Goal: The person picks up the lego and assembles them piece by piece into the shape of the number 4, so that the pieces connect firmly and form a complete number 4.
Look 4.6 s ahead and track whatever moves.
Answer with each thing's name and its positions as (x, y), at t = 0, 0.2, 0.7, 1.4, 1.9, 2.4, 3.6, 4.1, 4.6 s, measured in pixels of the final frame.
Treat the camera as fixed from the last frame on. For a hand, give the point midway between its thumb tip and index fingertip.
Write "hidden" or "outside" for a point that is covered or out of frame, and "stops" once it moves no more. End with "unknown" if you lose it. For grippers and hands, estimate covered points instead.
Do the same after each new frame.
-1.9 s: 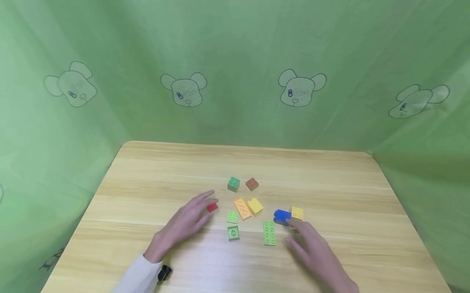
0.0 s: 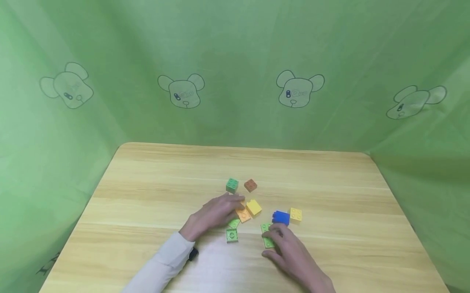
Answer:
long orange lego plate: (242, 213) (242, 214) (241, 215) (241, 216) (238, 214) (234, 223) (241, 218) stops
long lime green lego plate: (267, 236) (268, 236) (267, 236) (269, 238) (269, 237) (269, 237) (266, 217) (260, 212) (259, 215)
right hand: (273, 243) (274, 243) (276, 242) (280, 236) (280, 235) (281, 236) (278, 216) (274, 212) (272, 214)

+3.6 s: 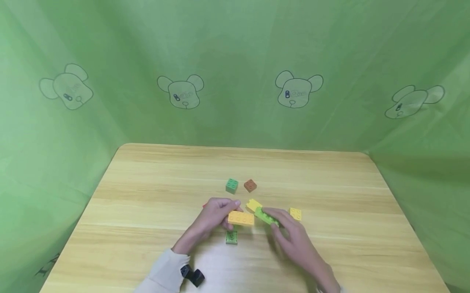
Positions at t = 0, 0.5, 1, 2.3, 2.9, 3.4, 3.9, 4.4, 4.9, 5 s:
long orange lego plate: (241, 218) (242, 217) (244, 220) (250, 221) (257, 217) stops
long lime green lego plate: (266, 216) (260, 212) (259, 215) (257, 211) (250, 206) (248, 207) (247, 211) stops
left hand: (252, 207) (253, 205) (255, 206) (260, 204) (256, 197) (259, 203) (265, 215) stops

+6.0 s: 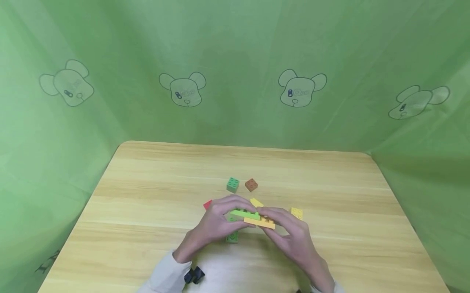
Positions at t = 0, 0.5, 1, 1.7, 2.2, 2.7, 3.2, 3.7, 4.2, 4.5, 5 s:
long orange lego plate: (259, 222) (259, 220) (257, 213) (235, 197) (228, 197) (231, 198) (231, 199) (232, 199) (233, 197) (236, 198) (240, 199)
long lime green lego plate: (245, 214) (245, 212) (244, 206) (222, 193) (215, 194) (218, 195) (218, 195) (220, 195) (221, 193) (223, 193) (226, 194)
small lime green square lego plate: (233, 224) (233, 224) (233, 224) (233, 224) (233, 224) (233, 224) (234, 227) (234, 230) (237, 229) (241, 226) (253, 211)
left hand: (266, 218) (265, 215) (261, 208) (241, 195) (234, 196) (236, 196) (237, 197) (238, 197) (239, 196) (242, 195) (244, 197)
right hand: (271, 219) (272, 215) (274, 211) (283, 211) (287, 213) (255, 223) (243, 224) (244, 225) (246, 226) (249, 225) (262, 211)

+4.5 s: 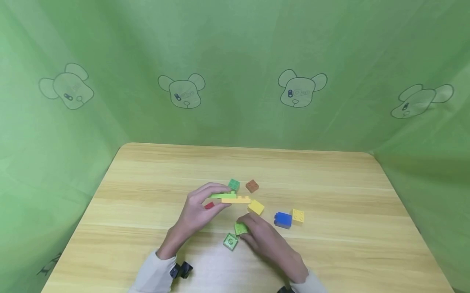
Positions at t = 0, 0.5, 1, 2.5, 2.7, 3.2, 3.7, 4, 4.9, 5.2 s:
long orange lego plate: (236, 200) (240, 202) (243, 206) (250, 213) (251, 213) (250, 211) (252, 210) stops
long lime green lego plate: (223, 195) (226, 197) (230, 200) (237, 206) (238, 206) (236, 205) (238, 202) stops
small lime green square lego plate: (241, 229) (253, 213) (258, 200) (257, 208) (258, 208) (256, 207) (259, 206) stops
left hand: (242, 198) (244, 200) (248, 202) (255, 208) (255, 208) (254, 207) (250, 203) (241, 199) (225, 207) (224, 209)
right hand: (250, 227) (262, 213) (270, 199) (265, 208) (264, 207) (264, 207) (267, 206) stops

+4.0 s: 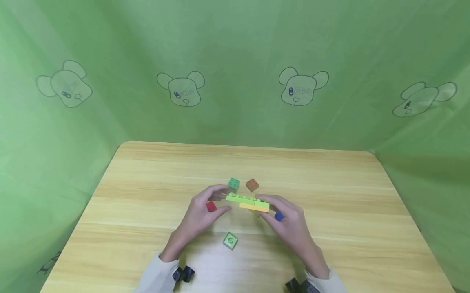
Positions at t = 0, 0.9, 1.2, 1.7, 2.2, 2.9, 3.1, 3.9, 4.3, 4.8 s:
red square lego plate: (211, 206) (210, 206) (210, 207) (211, 206) (218, 204) (224, 204) (224, 207) (226, 205) (227, 205) (230, 205)
left hand: (241, 198) (225, 206) (224, 207) (226, 205) (233, 203) (238, 203) (237, 202) (238, 206) (239, 205) (241, 204)

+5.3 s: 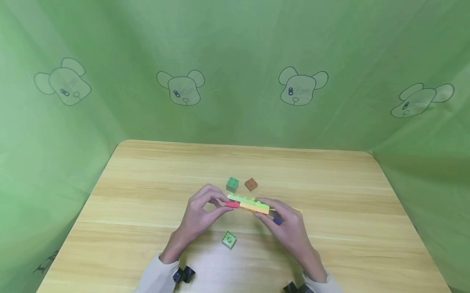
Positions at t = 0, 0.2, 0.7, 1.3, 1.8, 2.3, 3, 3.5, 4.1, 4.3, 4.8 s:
long orange lego plate: (254, 208) (254, 208) (254, 209) (253, 213) (252, 215) (251, 214) (250, 216) (244, 210) (244, 210) (244, 212) (242, 213)
long lime green lego plate: (242, 199) (242, 200) (240, 201) (239, 206) (237, 208) (237, 207) (236, 209) (230, 204) (230, 204) (230, 207) (228, 207)
small lime green square lego plate: (261, 205) (261, 205) (261, 206) (260, 209) (259, 210) (259, 210) (257, 212) (252, 205) stops
red square lego plate: (233, 204) (233, 204) (232, 205) (231, 211) (230, 212) (229, 211) (228, 213) (222, 208) (222, 209) (223, 212) (220, 213)
left hand: (241, 204) (241, 203) (247, 202) (249, 208) stops

